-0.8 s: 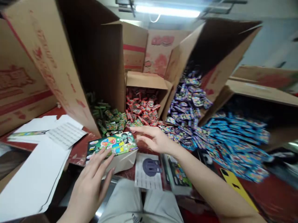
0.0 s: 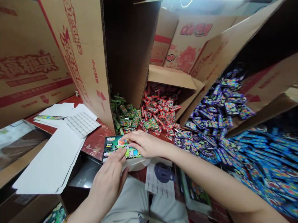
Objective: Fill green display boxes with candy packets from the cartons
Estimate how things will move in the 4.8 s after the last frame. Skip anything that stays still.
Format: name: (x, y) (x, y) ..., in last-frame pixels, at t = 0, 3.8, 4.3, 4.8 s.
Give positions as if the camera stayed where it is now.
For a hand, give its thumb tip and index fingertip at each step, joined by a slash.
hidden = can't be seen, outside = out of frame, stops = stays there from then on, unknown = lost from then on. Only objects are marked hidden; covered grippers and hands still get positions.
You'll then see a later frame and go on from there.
green printed display box: (122, 151) hidden (93, 181) (93, 181)
right hand: (129, 145)/(121, 142) (110, 168)/(110, 169) unknown

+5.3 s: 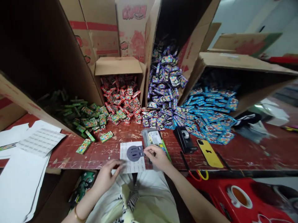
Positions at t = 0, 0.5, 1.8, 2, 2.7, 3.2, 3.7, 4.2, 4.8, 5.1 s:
flat green and black candy package: (158, 145) (159, 146) (156, 156) (146, 160) (145, 148) (142, 152) (139, 157) (136, 161) (139, 168) (137, 163)
blue candy packet: hidden hidden hidden hidden hidden (196, 122) (188, 120) (160, 127) (149, 138) (140, 137)
left hand: (122, 160)/(123, 156) (155, 169)/(161, 158) unknown
right hand: (143, 148)/(142, 150) (154, 135)/(152, 133) (163, 138)/(165, 142) (153, 143)/(155, 143) (150, 146)/(147, 144) (193, 117)/(196, 118) (194, 122)/(194, 121) (161, 125)/(164, 121) (142, 134)/(142, 137) (138, 143)/(139, 140)

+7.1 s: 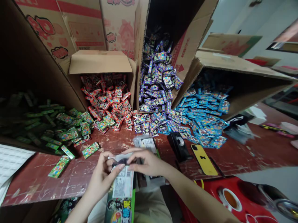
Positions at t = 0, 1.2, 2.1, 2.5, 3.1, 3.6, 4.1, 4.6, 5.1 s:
flat green and black candy package: (121, 197) (118, 188) (106, 202) (104, 204) (98, 194) (121, 195) (119, 201) (116, 204) (115, 207)
red candy packet: hidden (129, 134) (110, 159) (102, 164) hidden hidden hidden hidden hidden
green candy packet: (91, 150) (91, 150) (91, 150) (91, 150) (104, 141) (128, 141) (125, 158) (119, 164) (120, 168)
left hand: (122, 165)/(115, 162) (119, 165)/(112, 161) (107, 171)/(101, 157) (105, 173)/(102, 164) (97, 167)/(92, 165) (124, 169)/(118, 160) (121, 171)/(111, 163) (119, 172)/(114, 160) (117, 174)/(112, 167)
right hand: (128, 166)/(126, 164) (130, 129)/(131, 126) (106, 159)/(108, 153) (109, 167)/(113, 164) (106, 148)/(102, 139) (130, 141)/(130, 135) (122, 158)/(116, 150) (127, 171)/(122, 161) (128, 175)/(128, 165)

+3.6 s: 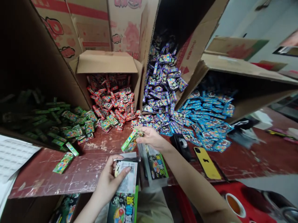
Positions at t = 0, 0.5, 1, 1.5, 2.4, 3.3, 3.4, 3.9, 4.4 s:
flat green and black candy package: (124, 194) (122, 200) (119, 202) (118, 205) (116, 208) (114, 205) (114, 203) (110, 203) (110, 210)
green candy packet: (132, 140) (129, 157) (122, 163) (123, 167) (118, 169) (114, 171) hidden hidden hidden
left hand: (127, 168)/(121, 159) (124, 170)/(114, 162) (122, 171)/(117, 159) (120, 173)/(116, 165) (118, 176)/(113, 168) (110, 185)/(96, 174) (108, 186)/(92, 175) (107, 185)/(93, 173) (106, 178)/(101, 177)
right hand: (135, 140)/(134, 134) (126, 157)/(120, 149) (130, 170)/(125, 161) (131, 174)/(131, 165) (128, 178)/(133, 168) (122, 177)/(129, 167) (120, 177)/(125, 167) (115, 170)/(114, 164) (116, 174)/(117, 171)

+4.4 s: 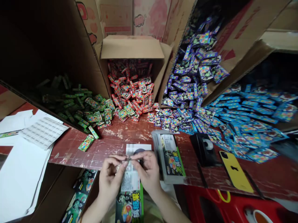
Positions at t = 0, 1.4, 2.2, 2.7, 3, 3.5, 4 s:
flat green and black candy package: (129, 192) (124, 193) (127, 186) (130, 187) (128, 187) (130, 189) (134, 183)
white label sheet: (139, 152) (139, 152) (138, 159) (135, 152) (134, 150) stops
left hand: (125, 163)/(121, 161) (125, 158)/(123, 157) (129, 153)/(127, 154) (133, 155)/(131, 155) (133, 155)/(129, 154) (137, 158)/(131, 154) (137, 174)/(136, 165)
right hand: (134, 162)/(136, 159) (132, 152)/(131, 151) (132, 141)/(133, 132) (135, 141)/(134, 133) (134, 144)/(136, 135) (132, 154)/(134, 140) (142, 151)/(140, 138)

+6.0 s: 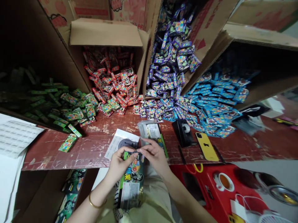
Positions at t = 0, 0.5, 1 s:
right hand: (141, 149)/(141, 140) (135, 144)/(138, 146) (138, 150)/(140, 139)

